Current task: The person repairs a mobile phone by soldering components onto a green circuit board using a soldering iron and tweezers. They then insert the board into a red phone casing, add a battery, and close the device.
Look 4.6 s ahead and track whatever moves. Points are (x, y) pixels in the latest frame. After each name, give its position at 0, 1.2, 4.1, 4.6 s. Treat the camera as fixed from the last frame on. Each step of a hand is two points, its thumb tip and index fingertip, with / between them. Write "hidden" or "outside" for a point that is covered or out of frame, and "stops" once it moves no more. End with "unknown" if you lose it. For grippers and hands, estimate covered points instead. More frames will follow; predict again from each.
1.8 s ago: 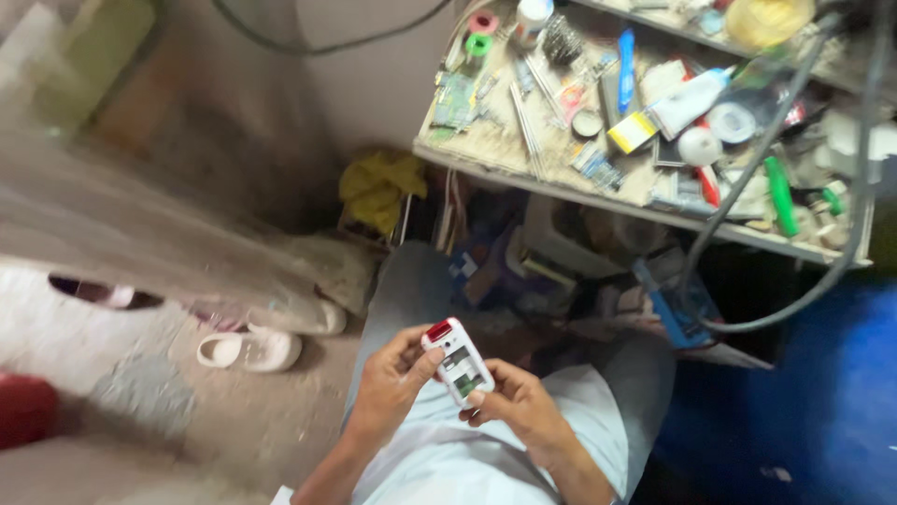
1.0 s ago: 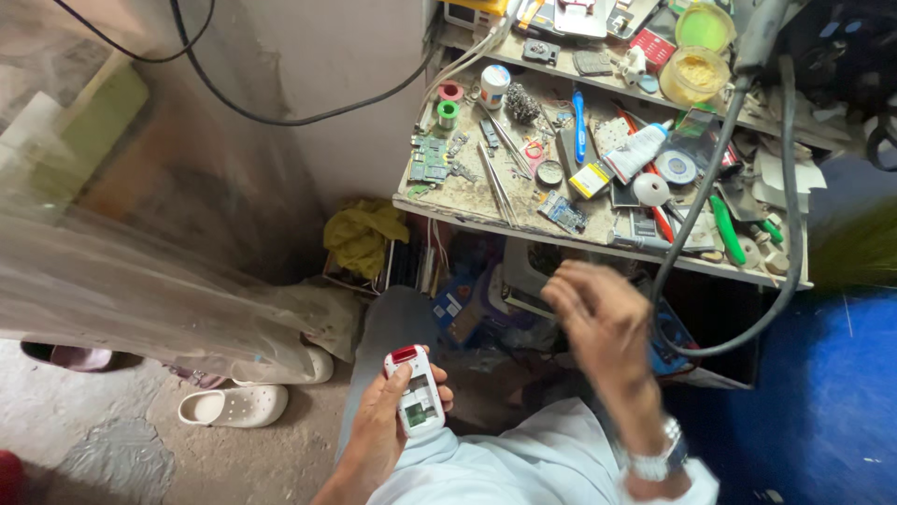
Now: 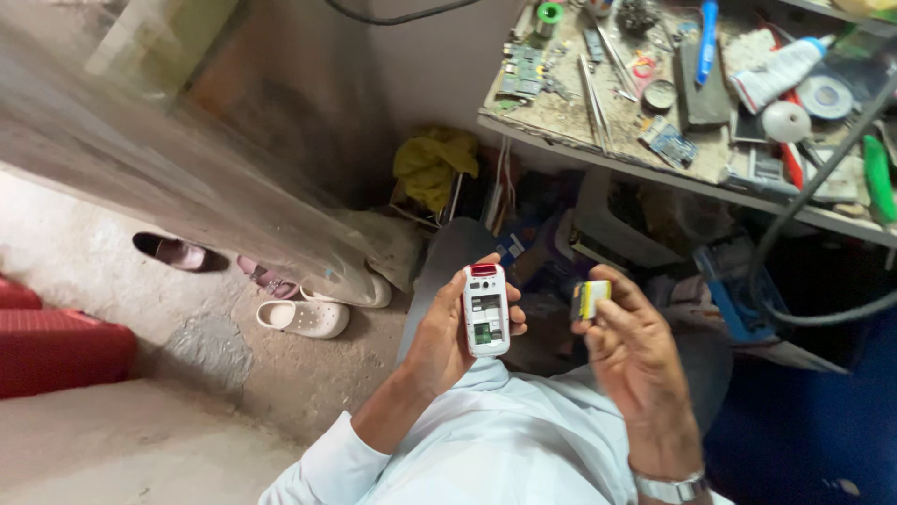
red and white flip phone: (485, 310) (495, 336) hidden hidden
yellow and white phone battery: (593, 299) (502, 358) hidden hidden
left hand: (455, 272)/(499, 257) (459, 301)/(504, 276) unknown
right hand: (609, 301)/(602, 269) (514, 385)/(509, 370) unknown

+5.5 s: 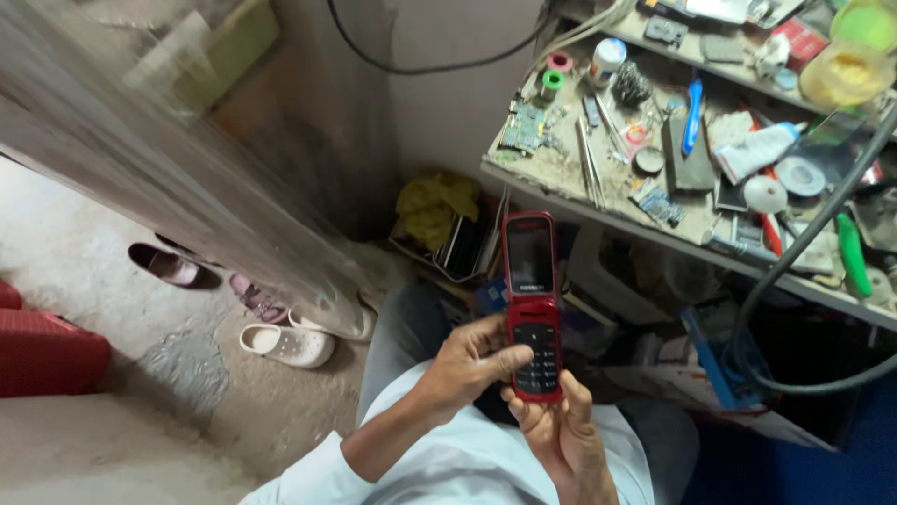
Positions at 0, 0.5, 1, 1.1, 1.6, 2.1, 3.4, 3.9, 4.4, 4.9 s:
red and white flip phone: (534, 334) (536, 343) (540, 346) (538, 345) (533, 346) (534, 345) (506, 311) (495, 320) (475, 326) (473, 338)
left hand: (525, 352)/(537, 336) (534, 405)/(510, 301) (536, 420)/(525, 311) (535, 420)/(527, 311) (532, 416)/(526, 307) (531, 417)/(524, 310) (527, 390)/(489, 278) (478, 396)/(487, 280) (460, 335)/(487, 294) (461, 337)/(510, 327)
right hand: (567, 375)/(528, 362) (551, 366)/(539, 356) (545, 364)/(541, 361) (545, 363)/(540, 361) (542, 361)/(537, 360) (541, 362)/(536, 361) (535, 380)/(522, 365) (484, 396)/(501, 370) (472, 397)/(497, 375) (488, 406)/(487, 396)

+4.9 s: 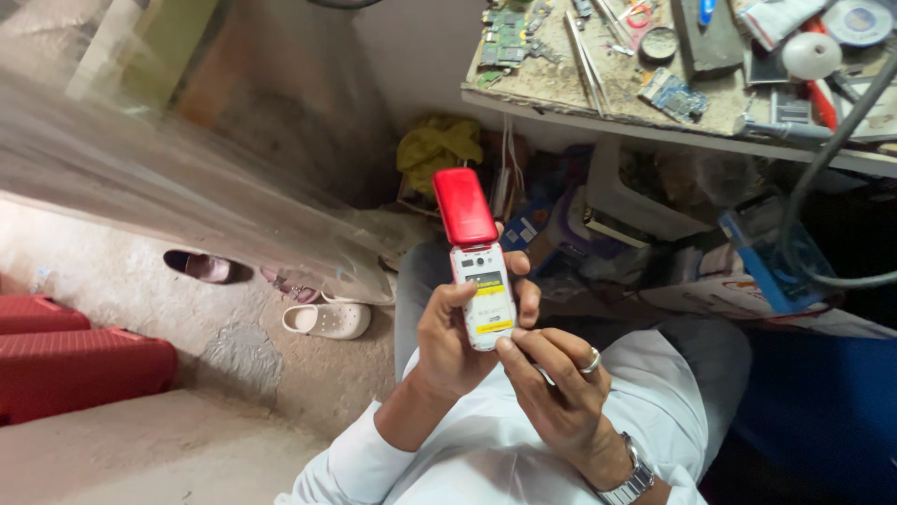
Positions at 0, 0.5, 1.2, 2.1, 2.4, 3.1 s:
red and white flip phone: (481, 281) (492, 297) (496, 306) (507, 358) (508, 368) (510, 382)
left hand: (468, 281)/(519, 262) (476, 271)/(514, 289) (480, 282)/(502, 291) (504, 368)/(506, 340) (501, 376)/(502, 350) (498, 388)/(503, 367)
right hand: (509, 346)/(503, 336) (504, 332)/(519, 317) (504, 332)/(516, 318) (514, 360)/(527, 344) (505, 378)/(522, 356) (504, 392)/(520, 369)

